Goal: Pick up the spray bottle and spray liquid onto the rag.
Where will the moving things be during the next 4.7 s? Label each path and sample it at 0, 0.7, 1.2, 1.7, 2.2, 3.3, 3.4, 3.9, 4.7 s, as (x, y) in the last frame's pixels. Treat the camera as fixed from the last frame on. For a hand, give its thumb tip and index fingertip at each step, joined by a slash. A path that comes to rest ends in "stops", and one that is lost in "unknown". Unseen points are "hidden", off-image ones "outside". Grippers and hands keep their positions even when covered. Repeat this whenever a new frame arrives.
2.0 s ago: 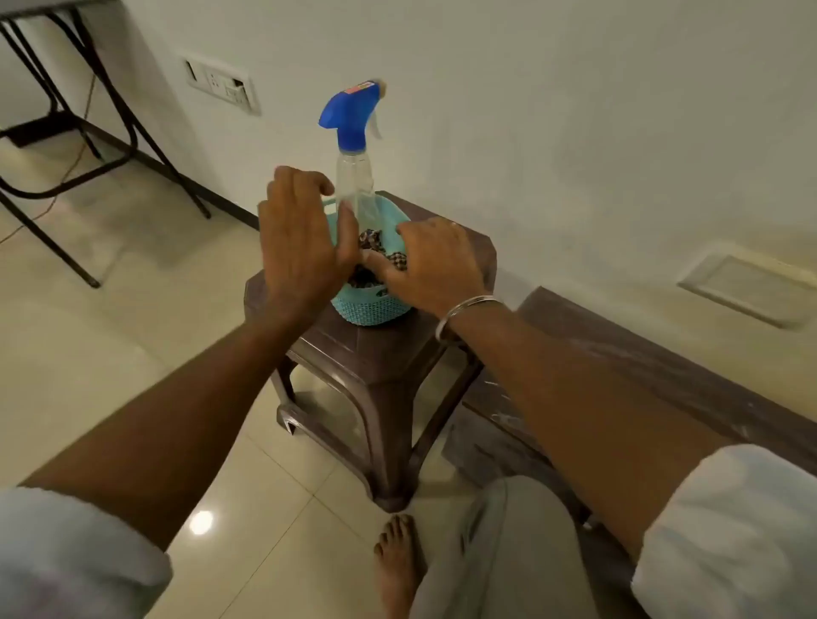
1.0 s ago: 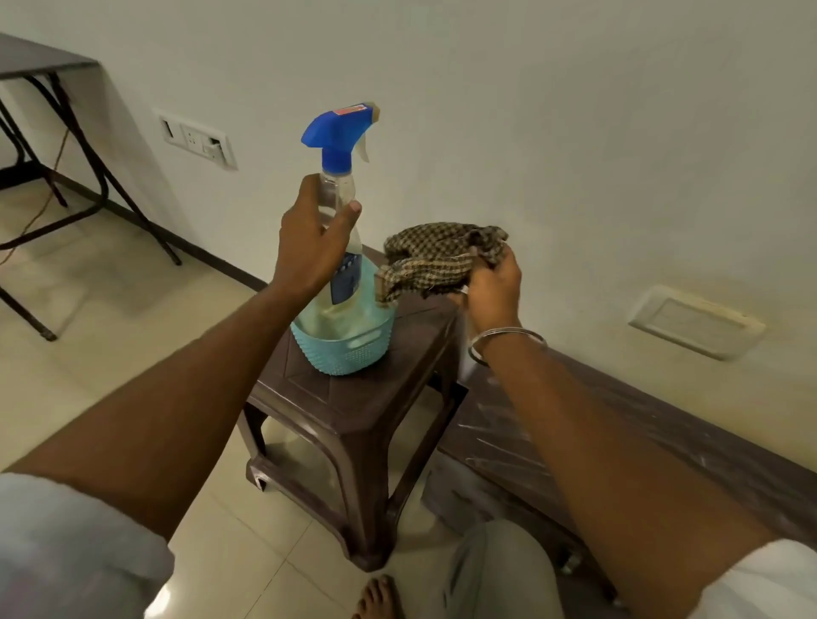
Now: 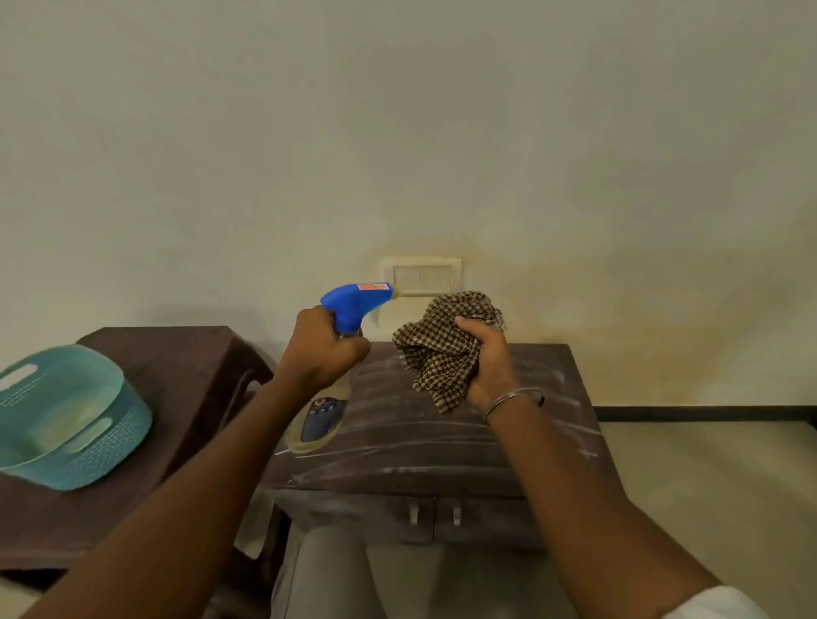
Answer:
clear spray bottle with blue nozzle: (333, 370) (343, 407) (341, 419) (334, 425) (324, 425) (305, 425) (292, 412) (46, 328) outside
brown checkered rag: (446, 345) (476, 382) (472, 398) (471, 400) (466, 393) (417, 391) (401, 386) (283, 366) (115, 374)
left hand: (363, 345)/(357, 341) (403, 368)/(416, 342) (433, 360)/(402, 373) (427, 364)/(410, 371) (421, 359)/(398, 362) (370, 337)/(358, 362) (346, 330)/(337, 344) (48, 207)/(44, 214) outside
right hand: (453, 322)/(438, 316) (495, 374)/(475, 358) (490, 392)/(474, 374) (489, 394)/(478, 379) (483, 387)/(466, 370) (438, 379)/(417, 359) (423, 375)/(399, 354) (296, 350)/(279, 328) (120, 354)/(101, 345)

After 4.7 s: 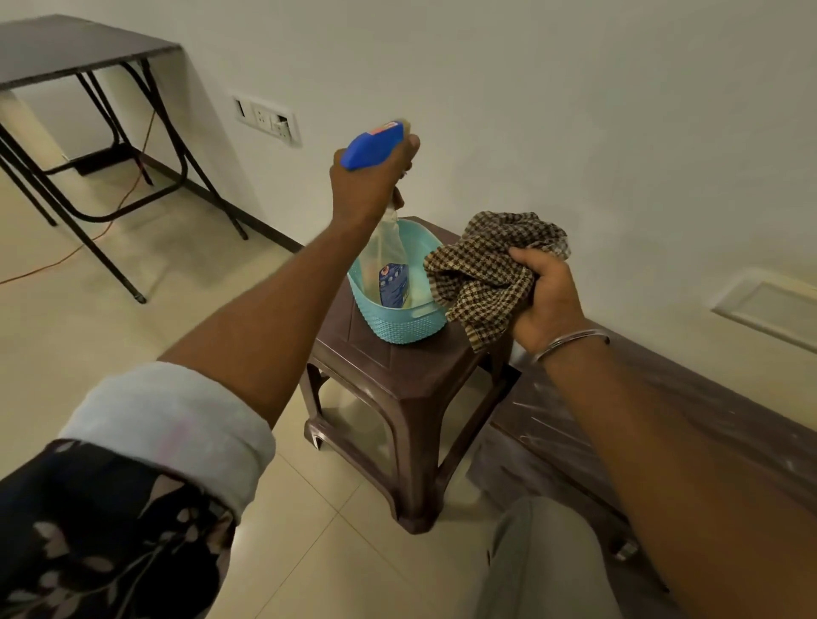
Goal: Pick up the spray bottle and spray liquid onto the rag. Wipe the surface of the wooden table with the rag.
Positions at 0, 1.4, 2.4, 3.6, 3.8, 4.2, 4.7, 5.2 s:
clear spray bottle with blue nozzle: (380, 230) (439, 293) hidden hidden hidden hidden hidden hidden
brown checkered rag: (493, 272) outside outside outside outside outside outside outside
left hand: (410, 143)/(402, 151) outside outside outside outside outside stops
right hand: (507, 257)/(489, 240) outside outside outside outside outside outside outside

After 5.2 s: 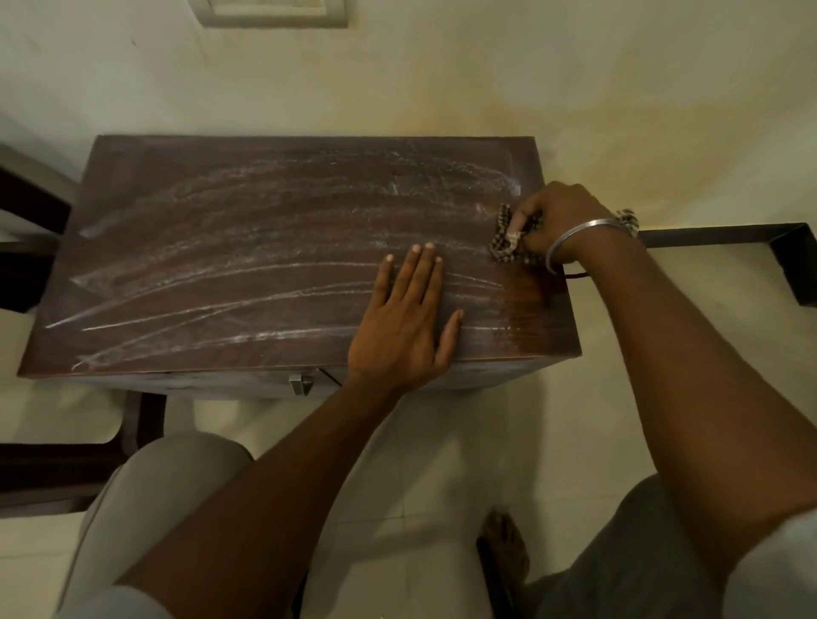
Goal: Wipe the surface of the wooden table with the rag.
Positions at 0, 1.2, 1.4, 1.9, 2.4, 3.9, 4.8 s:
brown checkered rag: (536, 231) (543, 218) (540, 223) (535, 189) (525, 175) (496, 136) (494, 159)
right hand: (523, 244)/(507, 238) (530, 214)/(510, 213) (521, 214)/(505, 215) (524, 186)/(504, 184) (513, 167)/(489, 170) (482, 144)/(461, 148) (474, 160)/(457, 160)

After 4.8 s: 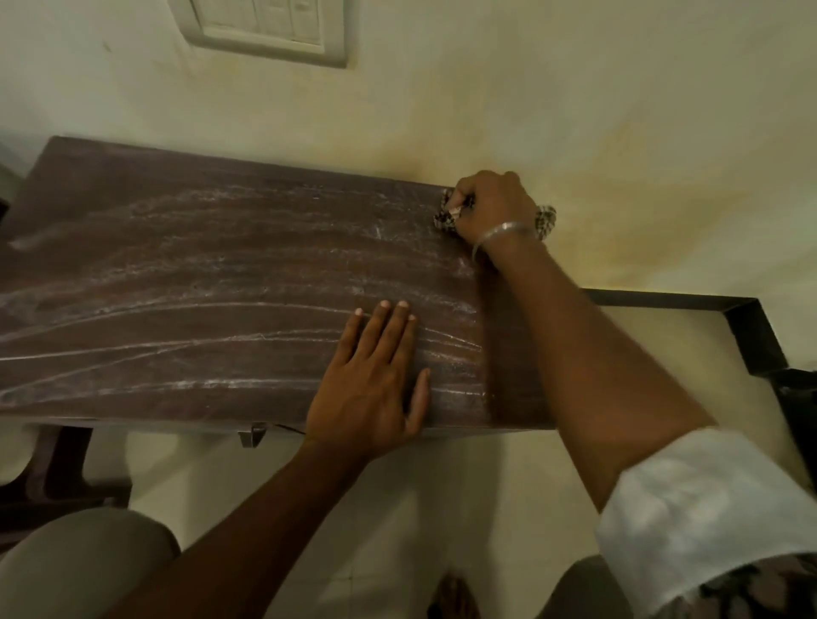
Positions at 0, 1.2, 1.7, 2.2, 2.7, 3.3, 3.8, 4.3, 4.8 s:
brown checkered rag: (483, 216) (489, 252) (491, 276) (493, 307) (495, 319) (491, 345) (490, 382) (489, 394) (478, 386)
left hand: (425, 370)/(405, 318) (420, 368)/(395, 317) (418, 368)/(394, 317) (421, 367)/(397, 320) (359, 374)/(344, 325) (349, 369)/(339, 328) (342, 367)/(338, 331) stops
right hand: (463, 213)/(445, 212) (455, 248)/(452, 249) (457, 272)/(453, 273) (456, 302)/(453, 301) (456, 311)/(453, 313) (454, 337)/(449, 338) (452, 375)/(446, 378) (450, 387)/(443, 388) (438, 376)/(431, 377)

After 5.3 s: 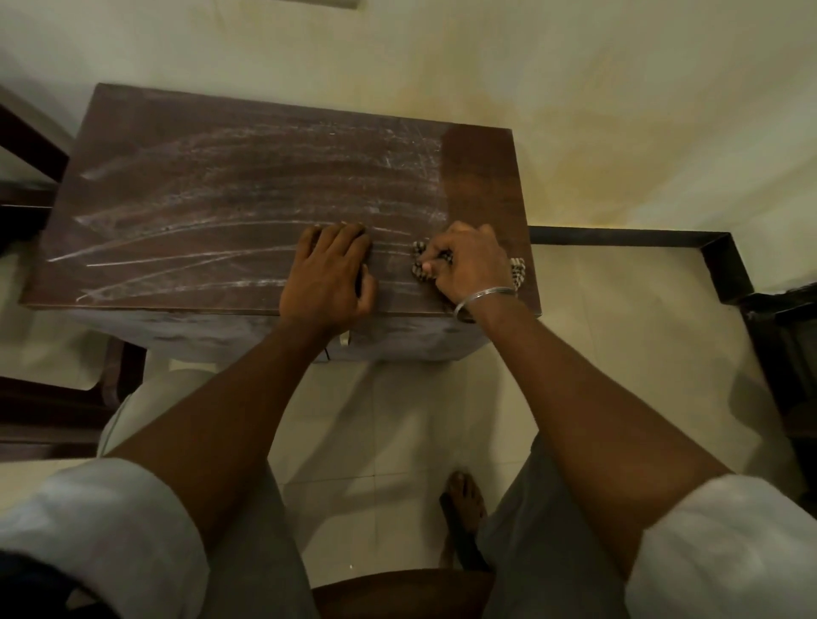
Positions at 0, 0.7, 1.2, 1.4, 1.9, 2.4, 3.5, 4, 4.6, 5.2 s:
brown checkered rag: (461, 265) (465, 285) (463, 225) (462, 261) (459, 218) (461, 241) (454, 164) (453, 180) (450, 177) (441, 160)
right hand: (425, 264)/(424, 264) (435, 283)/(429, 284) (428, 221)/(427, 223) (430, 258)/(426, 259) (430, 211)/(425, 213) (432, 237)/(429, 237) (427, 153)/(420, 158) (422, 174)/(420, 176) (421, 172)/(417, 173) (409, 157)/(407, 160)

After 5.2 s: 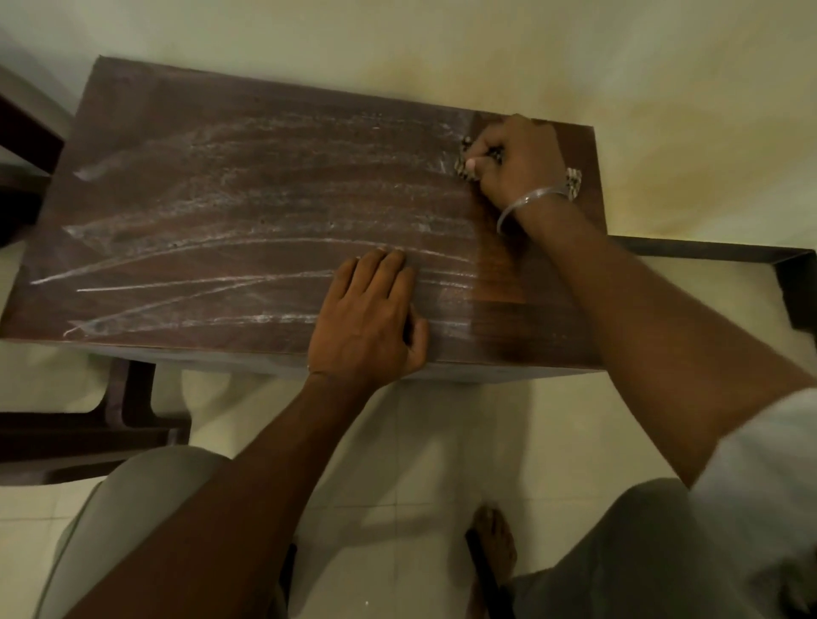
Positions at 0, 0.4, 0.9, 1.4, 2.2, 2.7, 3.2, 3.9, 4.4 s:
brown checkered rag: (509, 167) (500, 124) (486, 148) (480, 185) (486, 192) (488, 227) (490, 261) (490, 255) (487, 290)
left hand: (413, 307)/(397, 271) (415, 312)/(398, 270) (416, 312)/(398, 273) (414, 315)/(397, 273) (414, 314)/(398, 275) (412, 315)/(398, 275) (413, 320)/(396, 280) (329, 298)/(308, 280) (331, 302)/(312, 279)
right hand: (469, 161)/(466, 164) (465, 115)/(458, 118) (452, 137)/(447, 142) (444, 178)/(440, 179) (447, 183)/(444, 187) (449, 214)/(446, 217) (450, 250)/(447, 253) (451, 245)/(449, 247) (448, 276)/(443, 279)

